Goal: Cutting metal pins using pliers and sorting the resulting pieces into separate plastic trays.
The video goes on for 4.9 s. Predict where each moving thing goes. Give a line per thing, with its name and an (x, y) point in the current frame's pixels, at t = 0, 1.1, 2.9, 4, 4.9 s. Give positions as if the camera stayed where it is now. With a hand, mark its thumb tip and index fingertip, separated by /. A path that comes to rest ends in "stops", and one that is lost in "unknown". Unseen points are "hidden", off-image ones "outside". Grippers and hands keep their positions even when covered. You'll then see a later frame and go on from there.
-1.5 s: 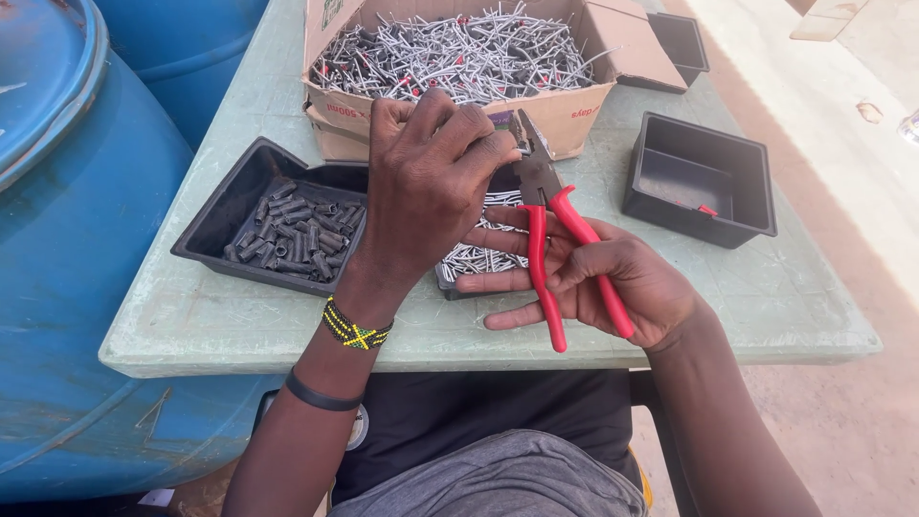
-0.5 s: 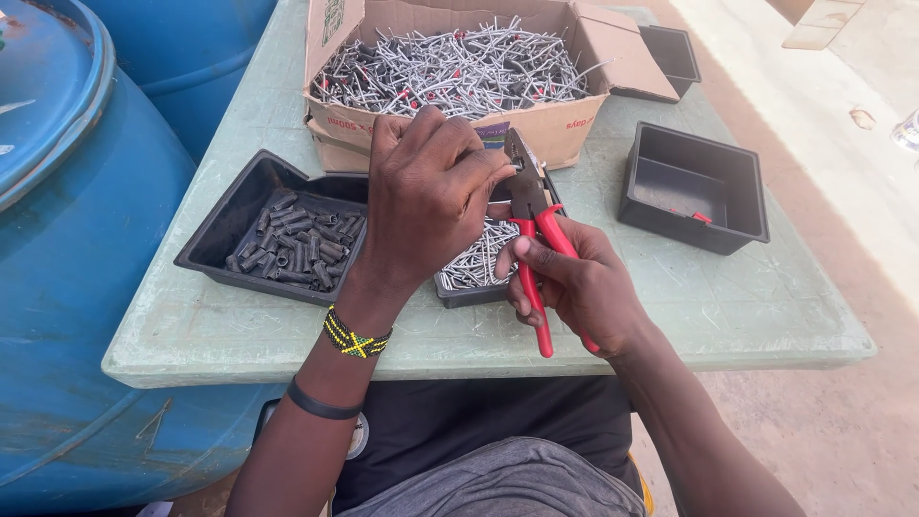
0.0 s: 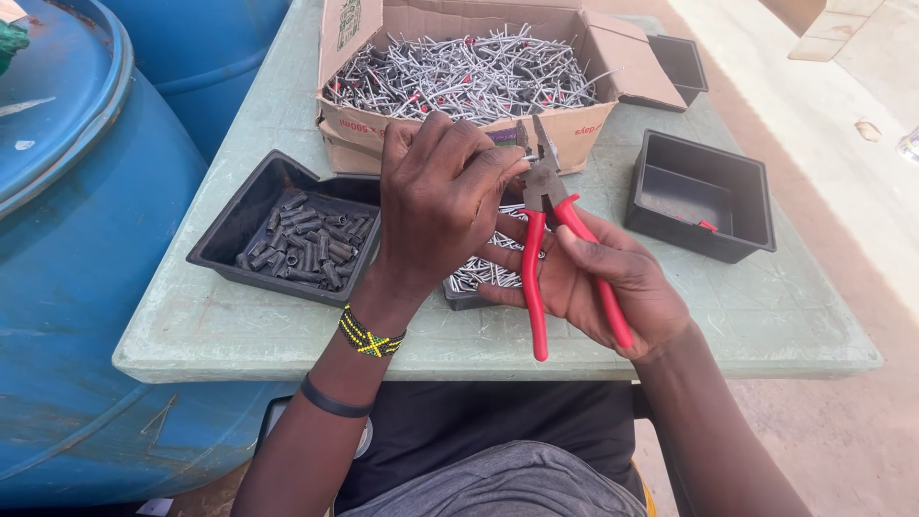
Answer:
red-handled pliers: (549, 210) (564, 251) (592, 213) (598, 189) (596, 192)
silver metal pin: (528, 158) (505, 201) hidden hidden hidden
left hand: (509, 140)/(515, 164) (482, 197)/(494, 208) unknown
right hand: (559, 234)/(505, 192) (566, 278)/(534, 225) (600, 225)/(554, 194) (612, 193)/(563, 195) (607, 202)/(586, 201)

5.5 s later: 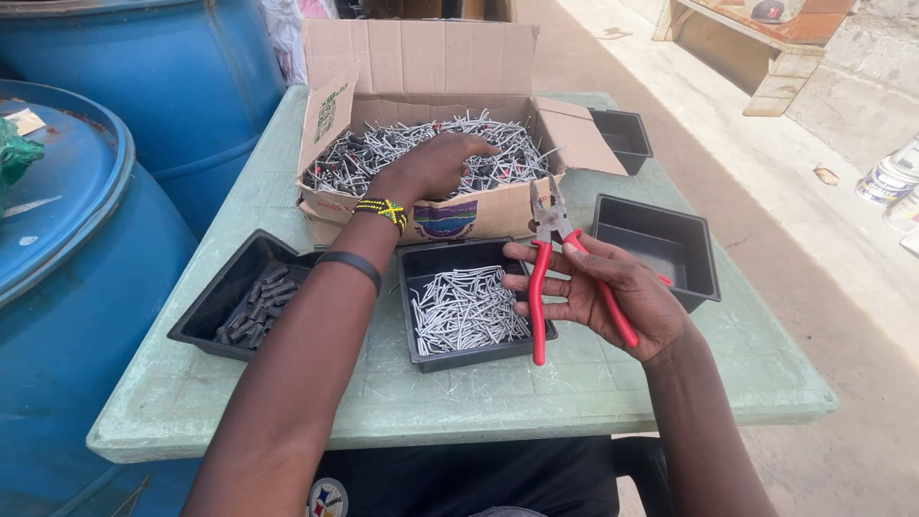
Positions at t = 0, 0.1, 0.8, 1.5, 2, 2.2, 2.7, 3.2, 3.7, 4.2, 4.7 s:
red-handled pliers: (557, 241) (557, 245) (541, 254) (539, 253) (533, 258) (532, 254) (528, 256) stops
left hand: (457, 168)/(495, 151) (478, 167)/(495, 149) (455, 149)/(454, 143) (423, 172)/(439, 188) (486, 167)/(482, 164) (474, 157)/(475, 163) (310, 209)/(302, 210) (511, 165)/(512, 164) (501, 158)/(495, 165) (494, 167)/(493, 171) (513, 154)/(508, 161)
right hand: (563, 250)/(538, 243) (563, 251)/(540, 245) (550, 260)/(515, 247) (544, 256)/(527, 257) (541, 263)/(508, 248) (540, 262)/(507, 248) (537, 261)/(503, 247) (538, 264)/(505, 251) (534, 266)/(503, 256) stops

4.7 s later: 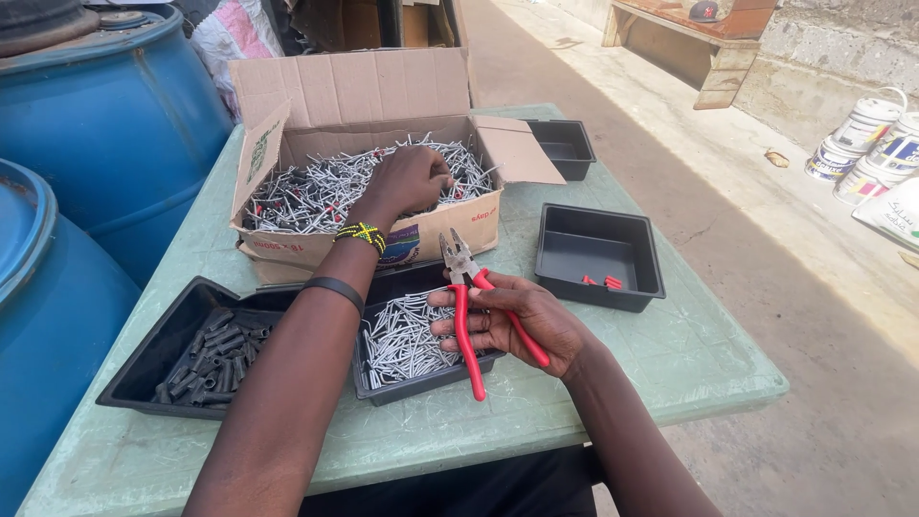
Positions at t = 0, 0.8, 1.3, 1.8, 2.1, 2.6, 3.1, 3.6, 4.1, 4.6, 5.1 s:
small black plastic sleeve: hidden hidden hidden hidden hidden (416, 192) (389, 188) (247, 269) hidden hidden hidden
left hand: (453, 176)/(451, 183) (501, 170)/(508, 165) (423, 166)/(444, 164) (429, 201)/(432, 189) (441, 197)/(446, 195) (406, 179)/(412, 165) (383, 168)/(387, 177) (246, 237)/(249, 255) (204, 297)/(237, 264) (408, 212)/(427, 211) (401, 190)/(404, 186)

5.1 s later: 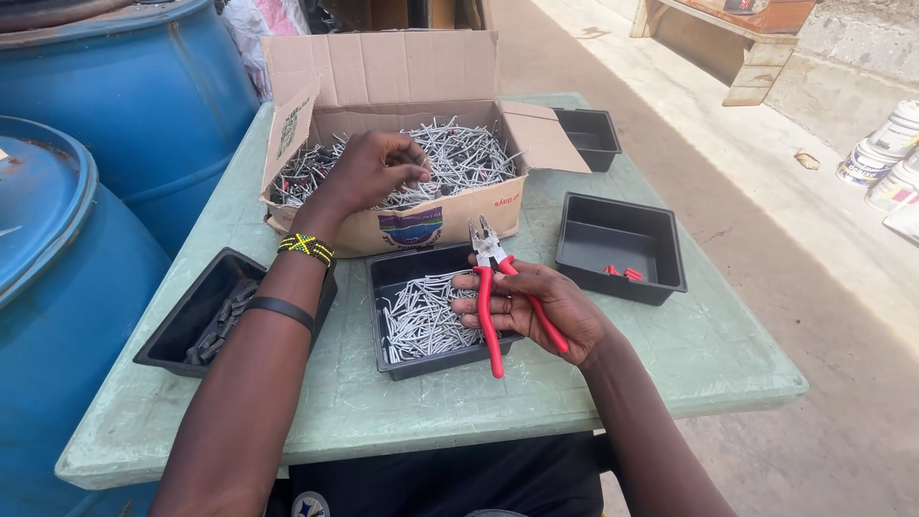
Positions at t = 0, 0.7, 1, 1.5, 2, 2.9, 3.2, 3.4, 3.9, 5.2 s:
red-handled pliers: (495, 267) (494, 263) (472, 280) (464, 290) (471, 293) (452, 289) (448, 291) (448, 294) (459, 273) (462, 286)
bent silver metal pin: hidden (400, 126) (419, 211) (421, 261) (433, 251) (436, 238) (439, 241) (437, 239) (457, 223) (456, 234)
left hand: (426, 171)/(429, 168) (419, 141)/(426, 132) (425, 210)/(424, 204) (431, 252)/(426, 250) (422, 257)/(426, 254) (467, 377)/(470, 392) (457, 367)/(460, 388) (460, 363)/(458, 382) (526, 412)/(547, 395) (541, 481)/(503, 416)
right hand: (496, 280)/(467, 261) (499, 273)/(468, 251) (482, 286)/(445, 254) (462, 300)/(442, 264) (438, 296)/(432, 327) (449, 276)/(440, 317) (445, 272)/(444, 314) (443, 275)/(443, 313) (464, 260)/(443, 281) (450, 280)/(457, 314)

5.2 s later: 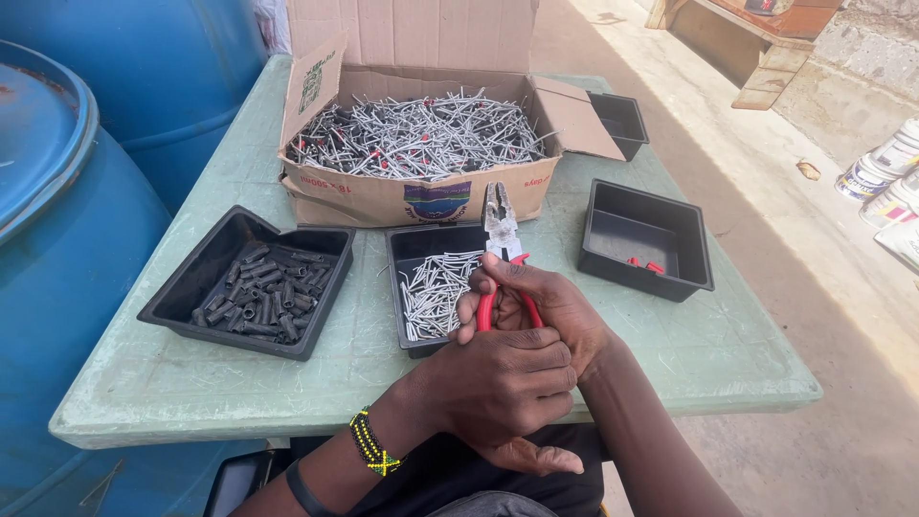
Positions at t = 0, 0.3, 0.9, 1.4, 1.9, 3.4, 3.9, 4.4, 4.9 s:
red-handled pliers: (504, 266) (505, 269) (500, 277) (499, 263) (494, 249) (490, 259) (487, 268) (507, 269) (517, 262)
bent silver metal pin: (500, 210) (499, 215) (490, 215) (492, 203) (490, 195) (484, 193) (460, 184) (445, 191) (465, 206)
left hand: (583, 473)/(539, 403) (600, 463)/(545, 413) (620, 452)/(551, 420) (586, 404)/(541, 399) (472, 225)/(472, 212) (450, 213)/(449, 227) (431, 195)/(442, 228) (428, 193)/(448, 237) (439, 207)/(435, 231)
right hand: (487, 259)/(494, 294) (483, 260)/(500, 300) (472, 260)/(501, 304) (479, 257)/(477, 285) (482, 268)/(475, 289) (465, 274)/(475, 309) (474, 286)/(463, 312) (490, 278)/(481, 319) (500, 284)/(520, 306)

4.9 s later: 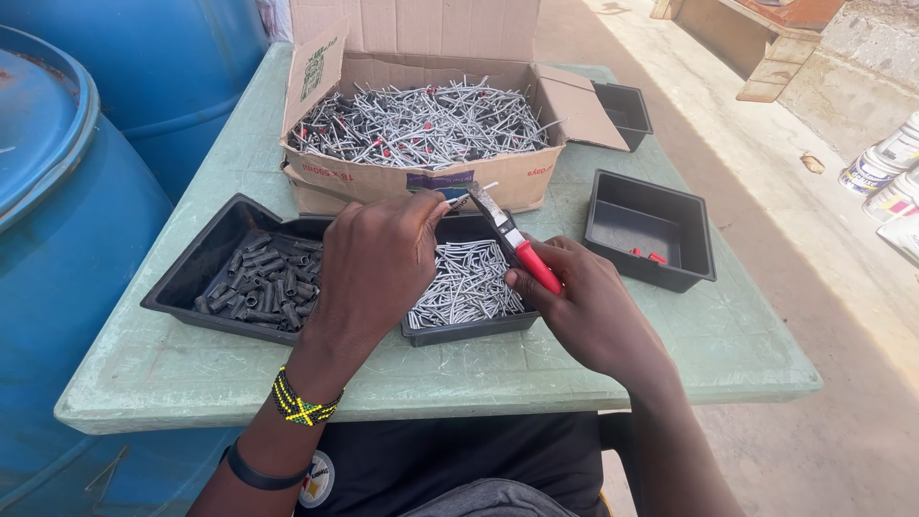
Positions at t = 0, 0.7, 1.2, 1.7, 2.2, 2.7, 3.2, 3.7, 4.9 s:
red-handled pliers: (523, 251) (539, 242) (556, 239) (588, 224) (590, 228) (566, 235) (546, 259) (527, 274) (510, 268)
bent silver metal pin: (471, 194) (448, 208) hidden hidden hidden hidden hidden hidden hidden
silver metal pin: hidden hidden hidden hidden hidden hidden (459, 204) (456, 189) (475, 218)
left hand: (445, 194)/(441, 220) (439, 211)/(441, 220) (429, 246)/(472, 185) (423, 140)/(468, 126) (442, 110)/(452, 123) (446, 149)/(435, 156) (445, 188)/(436, 215) (436, 187)/(433, 211) (464, 199)/(464, 235)
right hand: (505, 273)/(525, 295) (510, 256)/(516, 288) (534, 252)/(519, 270) (579, 238)/(546, 241) (579, 245)/(547, 251) (566, 247)/(524, 238) (546, 277)/(511, 277) (526, 295)/(504, 310) (488, 275)/(467, 295)

